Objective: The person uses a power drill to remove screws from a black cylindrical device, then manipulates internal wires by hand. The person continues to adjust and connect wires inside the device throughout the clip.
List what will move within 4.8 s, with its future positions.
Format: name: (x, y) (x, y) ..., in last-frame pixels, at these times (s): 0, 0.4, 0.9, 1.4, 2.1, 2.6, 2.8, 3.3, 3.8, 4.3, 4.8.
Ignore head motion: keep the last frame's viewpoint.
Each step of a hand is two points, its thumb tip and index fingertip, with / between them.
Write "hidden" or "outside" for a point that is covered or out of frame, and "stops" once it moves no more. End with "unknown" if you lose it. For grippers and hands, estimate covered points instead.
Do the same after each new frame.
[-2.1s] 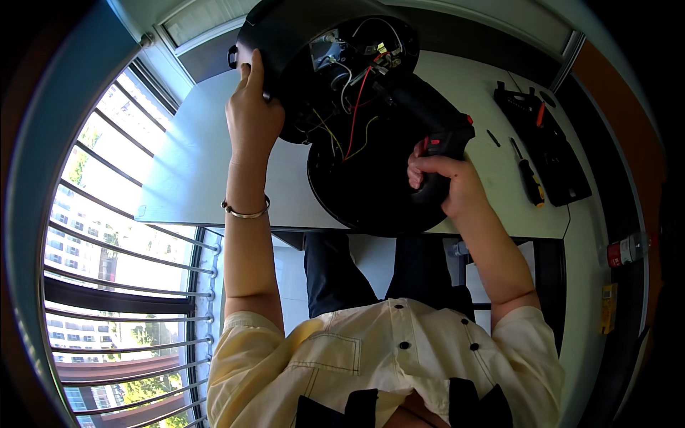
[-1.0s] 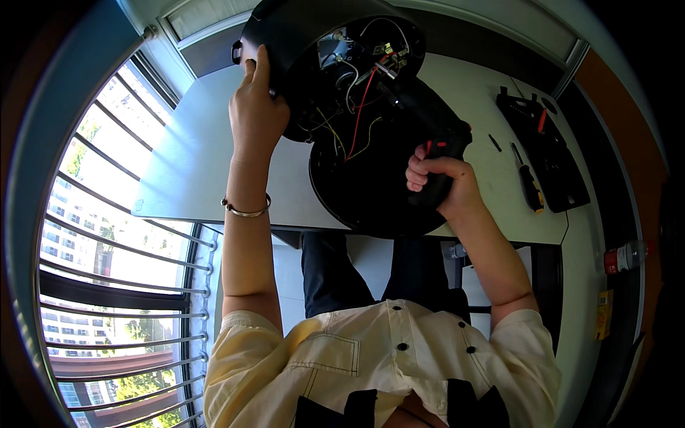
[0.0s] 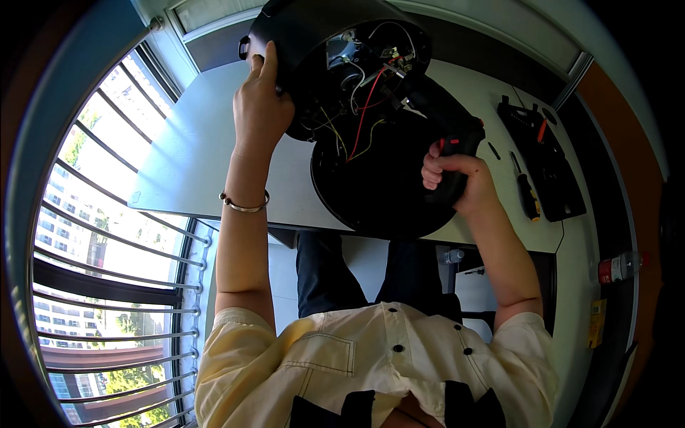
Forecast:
black and red power drill: (452, 122) (425, 137) (442, 125) (424, 138) (421, 139) (442, 127) (415, 140) (445, 125) (436, 127) (413, 141) (438, 126)
right hand: (441, 165)/(440, 155) (447, 155)/(450, 135) (437, 165)/(434, 156) (445, 156)/(446, 135) (441, 160)/(442, 137) (421, 170)/(423, 161) (440, 157)/(441, 137) (420, 169)/(425, 159) (416, 169)/(423, 158) (436, 161)/(438, 140) (420, 170)/(422, 159)

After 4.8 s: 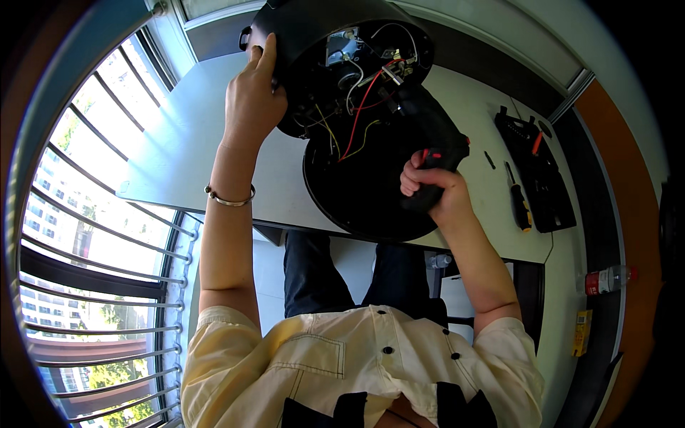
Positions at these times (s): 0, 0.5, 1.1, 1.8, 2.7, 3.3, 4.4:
black and red power drill: (439, 133) (415, 143) (397, 140) (433, 162) (427, 157) hidden (436, 155)
left hand: (270, 89)/(271, 37) (264, 92)/(265, 40) (238, 91)/(248, 40) (264, 88)/(260, 39) (259, 89)/(259, 40) (260, 88)/(258, 41) (265, 92)/(257, 40)
right hand: (417, 176)/(420, 165) (423, 168)/(433, 151) (425, 169)/(434, 150) (418, 203)/(427, 191) (410, 189)/(422, 178) unknown

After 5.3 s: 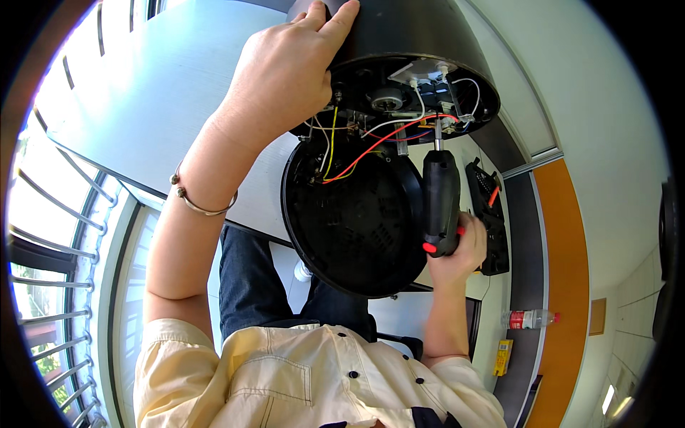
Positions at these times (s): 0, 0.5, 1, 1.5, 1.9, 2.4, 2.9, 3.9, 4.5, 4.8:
black and red power drill: (442, 208) (459, 215) (435, 208) (452, 209) (441, 206) (436, 202) (460, 207) (447, 199) (463, 212) (472, 246)
right hand: (436, 220)/(457, 214) (413, 247)/(422, 237) (419, 227)/(435, 222) (407, 242)/(420, 231) (412, 229)/(425, 225) (412, 225)/(421, 221) (424, 244)/(428, 234) (410, 226)/(421, 220) (440, 254)/(432, 232) (460, 297)/(444, 266)

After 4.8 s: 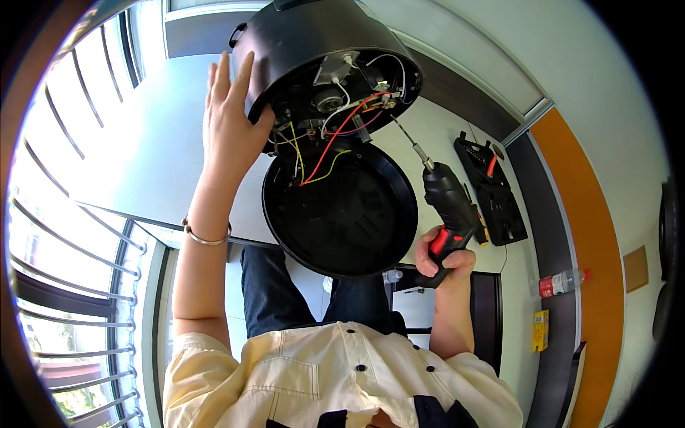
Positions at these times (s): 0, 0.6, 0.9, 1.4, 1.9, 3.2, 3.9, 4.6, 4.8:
black and red power drill: (452, 210) (440, 243) (437, 249) (436, 255) (429, 254) (425, 167) stops
left hand: (261, 102)/(255, 54) (369, 186)/(374, 173) (359, 183)/(373, 182) (349, 178)/(362, 178) (361, 190)/(366, 189) (323, 235)/(323, 234) (262, 159)/(255, 148) (247, 151)/(247, 147) (245, 152)/(240, 148)
right hand: (455, 265)/(428, 236) (439, 293)/(413, 265) (437, 300)/(410, 276) (439, 303)/(414, 288) (434, 301)/(409, 284) (420, 182)/(435, 174) (444, 174)/(453, 168) (468, 189)/(469, 187) (452, 183)/(455, 182)

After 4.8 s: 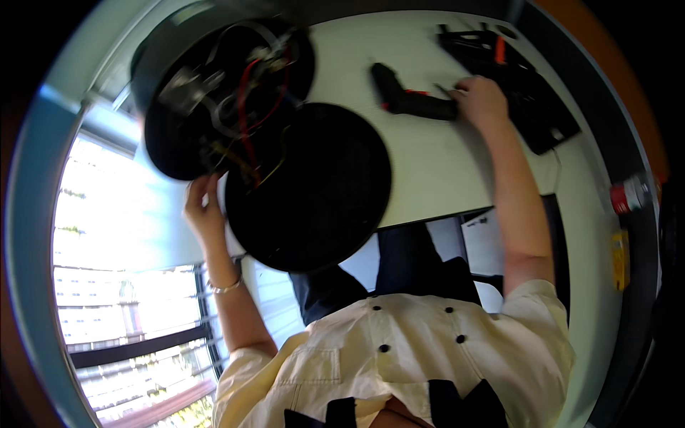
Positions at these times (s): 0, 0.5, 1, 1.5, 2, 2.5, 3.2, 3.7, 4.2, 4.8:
small metal screwdriver bit: (443, 90) (443, 90) (452, 88) (465, 75) (337, 115) (248, 131) (279, 140) (340, 129) (353, 139) hidden
left hand: (212, 179)/(209, 178) (243, 162)/(236, 163) (248, 162)/(239, 165) (246, 161)/(242, 164) (248, 161)/(244, 165) (248, 162)/(245, 165) (267, 158)/(255, 130) (252, 148)/(251, 135) (240, 144)/(240, 141) (247, 132)/(238, 135)
right hand: (456, 92)/(460, 89) (455, 90)/(458, 86) (461, 91)/(468, 89) (466, 74)/(470, 71) (387, 107)/(376, 94) (292, 119)/(282, 113) (308, 133)/(310, 130) (354, 132)/(348, 126) (361, 146)/(363, 144) (365, 180)/(365, 181)

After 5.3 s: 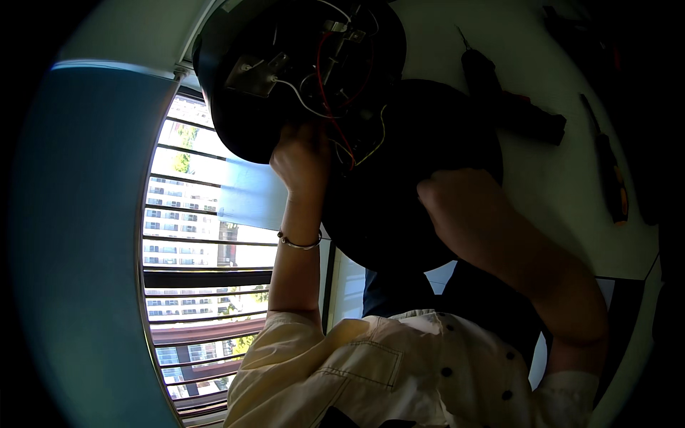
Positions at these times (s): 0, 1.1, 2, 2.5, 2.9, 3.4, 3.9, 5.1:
small metal screwdriver bit: hidden hidden hidden (399, 167) (344, 133) (361, 120) (361, 115) hidden
left hand: (322, 121)/(317, 123) (313, 148)/(311, 140) (317, 158)/(316, 156) (320, 157)/(320, 155) (320, 156)/(320, 155) (322, 157)/(320, 157) (314, 161)/(304, 159) (328, 132)/(329, 123)
right hand: (434, 207)/(438, 209) (434, 201)/(437, 196) (446, 189)/(451, 184) (408, 176)/(417, 170) (354, 141)/(364, 137) (366, 127)/(382, 127) (365, 122)/(380, 125) (357, 115)/(370, 114)

